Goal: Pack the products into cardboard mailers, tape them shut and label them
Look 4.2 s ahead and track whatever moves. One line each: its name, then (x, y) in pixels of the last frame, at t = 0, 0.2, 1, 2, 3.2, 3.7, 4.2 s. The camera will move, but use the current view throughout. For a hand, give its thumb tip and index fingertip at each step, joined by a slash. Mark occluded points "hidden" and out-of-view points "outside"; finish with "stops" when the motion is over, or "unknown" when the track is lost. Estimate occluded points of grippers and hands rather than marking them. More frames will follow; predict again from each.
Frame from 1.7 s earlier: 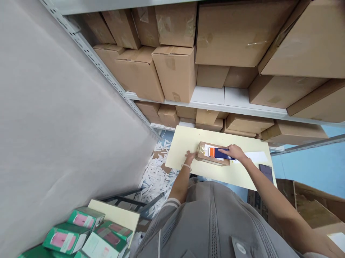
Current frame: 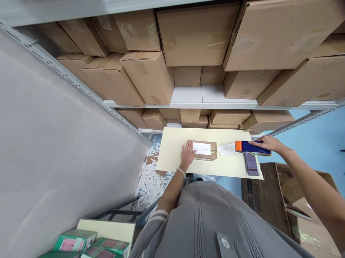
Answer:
small cardboard mailer box: (203, 150) (203, 150) (203, 150) (194, 149) (190, 147) stops
blue and orange tape dispenser: hidden (248, 151) hidden (220, 152) (213, 160) (216, 157) hidden
left hand: (195, 150)/(193, 141) (196, 150)/(193, 142) (195, 150)/(193, 141) (184, 144)/(180, 146) (207, 156)/(206, 143) (207, 153)/(205, 141) (208, 152)/(206, 141)

